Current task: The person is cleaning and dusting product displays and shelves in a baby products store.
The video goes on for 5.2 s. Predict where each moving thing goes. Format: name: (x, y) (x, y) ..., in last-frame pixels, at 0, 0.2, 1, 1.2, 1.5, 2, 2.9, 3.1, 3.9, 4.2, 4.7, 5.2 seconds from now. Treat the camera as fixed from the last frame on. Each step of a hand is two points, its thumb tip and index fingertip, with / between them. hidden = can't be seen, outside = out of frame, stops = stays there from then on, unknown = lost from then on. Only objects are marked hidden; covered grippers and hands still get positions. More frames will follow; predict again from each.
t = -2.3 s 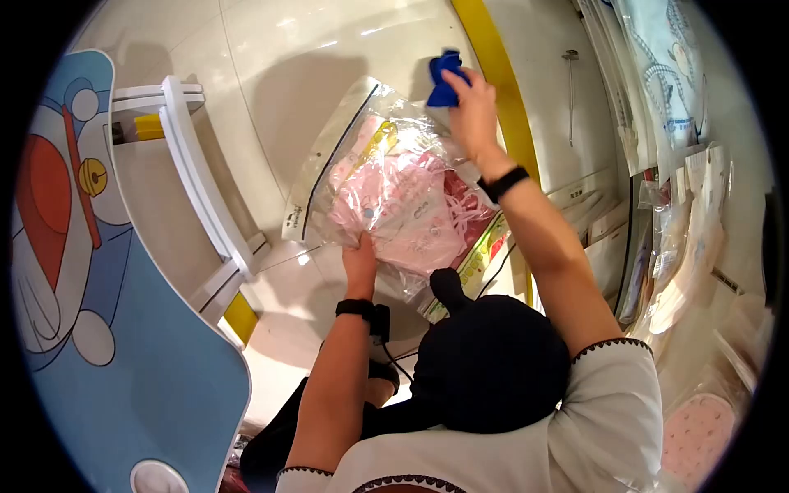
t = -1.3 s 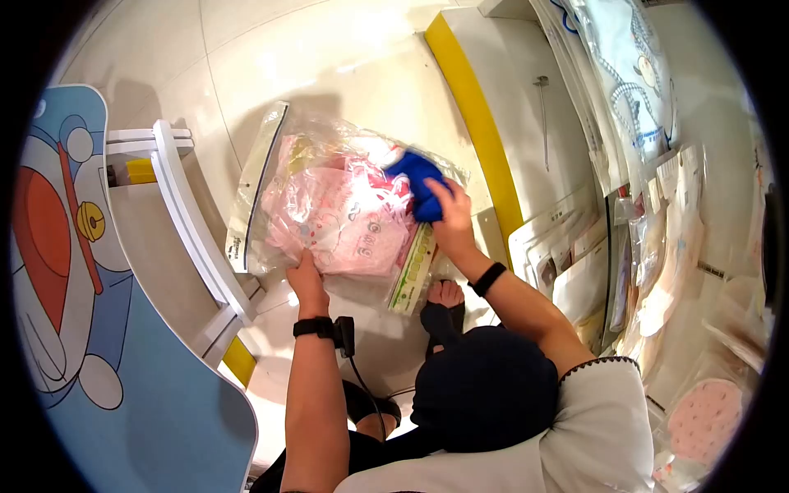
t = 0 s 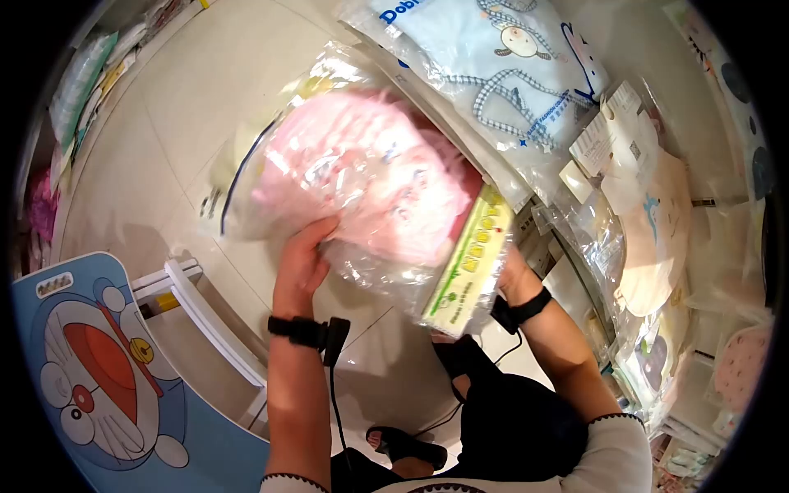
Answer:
blue cleaning cloth: hidden hidden (507, 262) (498, 263) (506, 300) (386, 317) (346, 346) (336, 342) (357, 432) outside hidden hidden
clear plastic packs of pink baby bibs: (364, 191) (422, 152) (443, 155) (430, 150) (434, 159) (423, 152) (397, 170) (397, 170) (397, 170) (397, 170) (397, 170) hidden
left hand: (332, 220)/(346, 212) (418, 174)/(422, 168) (453, 164)/(404, 142) (424, 153)/(398, 150) (414, 188)/(398, 179) (368, 294)/(386, 275) (310, 327)/(327, 312) (306, 331)/(319, 315) (310, 420)/(329, 377) outside/(252, 491) unknown
right hand: (483, 211)/(462, 214) (527, 212)/(523, 201) (516, 263)/(524, 243) (506, 267)/(509, 243) (516, 328)/(521, 300) (432, 205)/(429, 182) (464, 421)/(460, 419) (466, 425)/(464, 421) (538, 363)/(535, 356) (613, 445)/(609, 437) (667, 458)/(660, 448) unknown

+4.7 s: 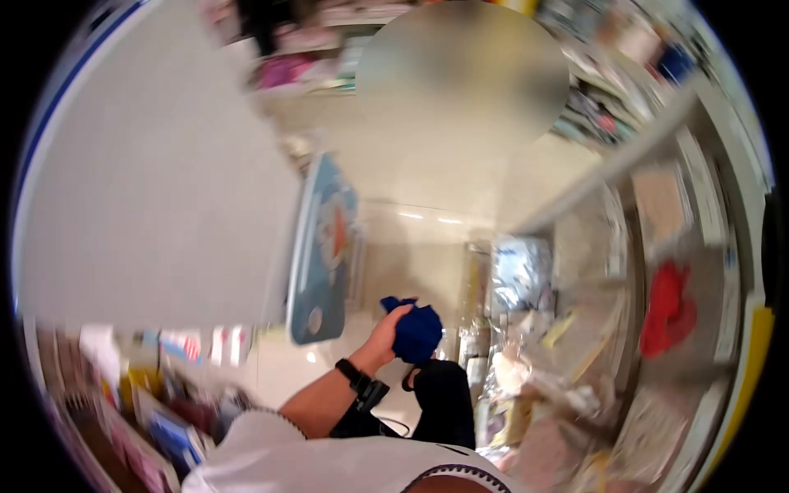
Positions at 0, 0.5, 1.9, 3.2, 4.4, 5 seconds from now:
blue cleaning cloth: (417, 332) (338, 410) (471, 461) (603, 343) (576, 402) outside
left hand: (407, 305)/(420, 306) (309, 382)/(338, 381) (480, 439)/(512, 434) (625, 324)/(624, 345) (608, 379)/(601, 406) (592, 482)/outside
right hand: (481, 423)/(480, 421) (503, 384)/(501, 382) (475, 481)/(472, 473) (306, 456)/(314, 451) (355, 478)/(364, 474) (298, 451)/(301, 451)

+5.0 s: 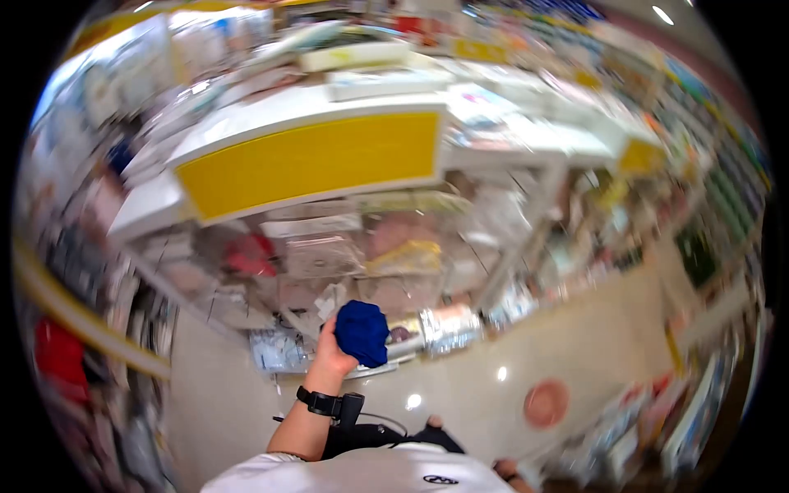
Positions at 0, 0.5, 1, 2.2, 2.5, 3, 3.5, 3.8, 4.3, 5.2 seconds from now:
blue cleaning cloth: (361, 333) (275, 372) (172, 377) (133, 333) (134, 327) (129, 331) (108, 336) (107, 339) (101, 341) (130, 317)
left hand: (337, 314)/(357, 309) (247, 363)/(258, 350) (158, 377)/(161, 363) (122, 333)/(126, 320) (125, 322)/(129, 312) (119, 324)/(123, 315) (97, 334)/(102, 322) (96, 340)/(99, 327) (92, 335)/(96, 330) (120, 309)/(128, 303)
right hand: (486, 472)/(486, 469) (470, 382)/(467, 382) (370, 394)/(366, 391) (317, 368)/(317, 367) (312, 399)/(311, 395) (325, 428)/(324, 424) (315, 404)/(314, 400) (233, 370)/(228, 365) (188, 391)/(190, 390) (257, 392)/(260, 385)

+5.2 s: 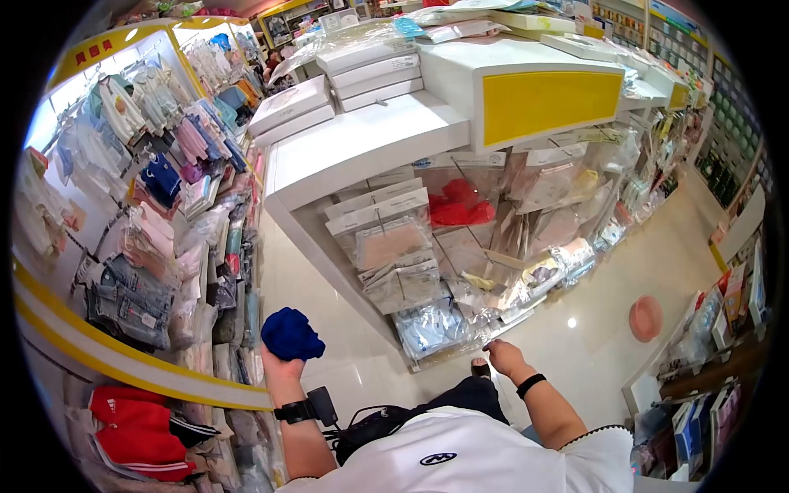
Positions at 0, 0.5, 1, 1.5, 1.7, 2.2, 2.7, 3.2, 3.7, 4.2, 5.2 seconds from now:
blue cleaning cloth: (291, 335) (321, 317) (335, 332) (360, 326) (374, 327) (419, 300) (467, 268) (534, 251) (533, 242) (489, 253) (548, 240)
left hand: (268, 329)/(282, 315) (299, 306)/(315, 295) (314, 323)/(331, 310) (337, 316)/(355, 304) (349, 315)/(368, 303) unknown
right hand: (489, 357)/(486, 349) (506, 348)/(503, 342) (504, 345)/(500, 343) (524, 361)/(516, 362) (531, 374)/(523, 376) (521, 340)/(514, 341) (565, 309)/(559, 311) (592, 306)/(587, 306) (615, 324)/(609, 321) (613, 330)/(607, 326) (599, 292)/(592, 286)

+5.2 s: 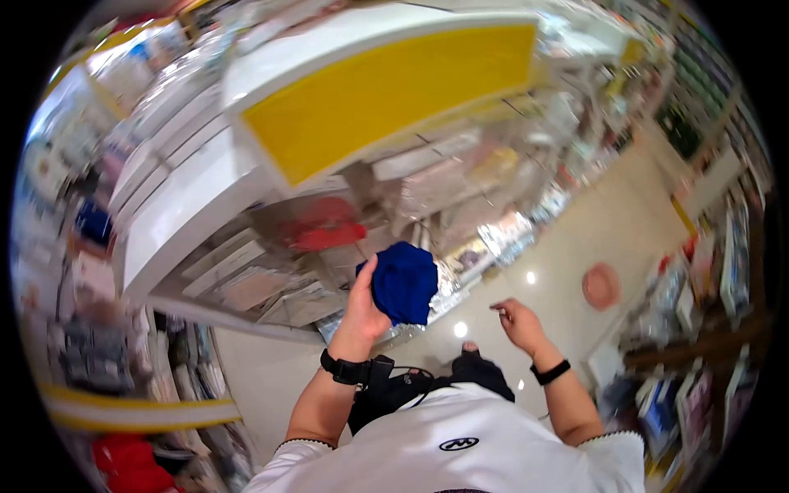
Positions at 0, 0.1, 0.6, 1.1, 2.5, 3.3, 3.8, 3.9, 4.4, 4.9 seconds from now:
blue cleaning cloth: (403, 283) (429, 278) (573, 261) (633, 262) (606, 284) stops
left hand: (376, 256)/(407, 252) (406, 250)/(436, 250) (573, 244)/(576, 250) (627, 243)/(627, 246) (601, 270)/(600, 269) (602, 278)/(602, 283) (602, 279)/(604, 282) (601, 279)/(602, 283) (597, 281)/(595, 281) (606, 276)/(602, 282)
right hand: (503, 316)/(494, 308) (517, 316)/(509, 308) (596, 268)/(582, 262) (648, 274)/(645, 271) (614, 296)/(615, 294) (604, 285)/(604, 281) (602, 282)/(602, 278) (601, 283)/(600, 280) (604, 291)/(607, 286) (605, 286)/(606, 280)

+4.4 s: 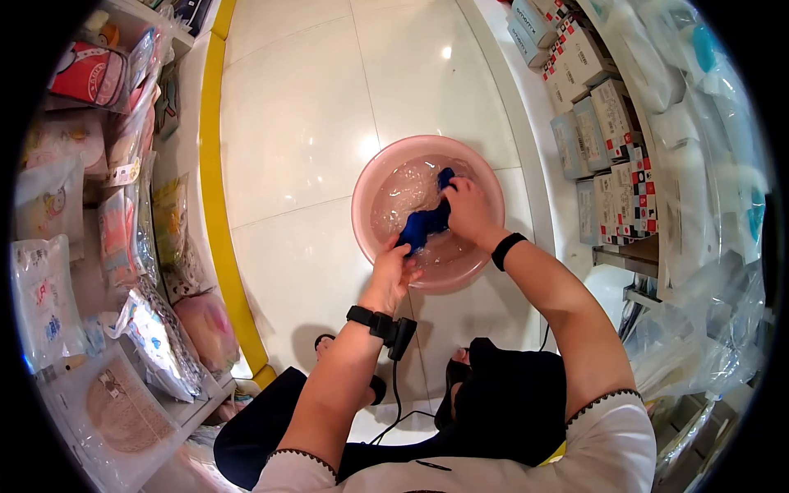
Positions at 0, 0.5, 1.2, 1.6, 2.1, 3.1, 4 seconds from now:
blue cleaning cloth: (427, 219) (425, 218) (424, 237) (426, 223) (426, 228) (413, 247) (427, 212)
left hand: (408, 245)/(407, 235) (411, 209)/(422, 213) (414, 221)/(429, 219) (418, 240)/(414, 231) (420, 227)/(421, 229) (403, 220)/(420, 219) (398, 233)/(391, 230)
right hand: (448, 215)/(443, 194) (439, 219)/(422, 203) (423, 248)/(420, 248) (446, 218)/(434, 203) (440, 225)/(432, 208) (416, 237)/(411, 230) (437, 227)/(425, 207)

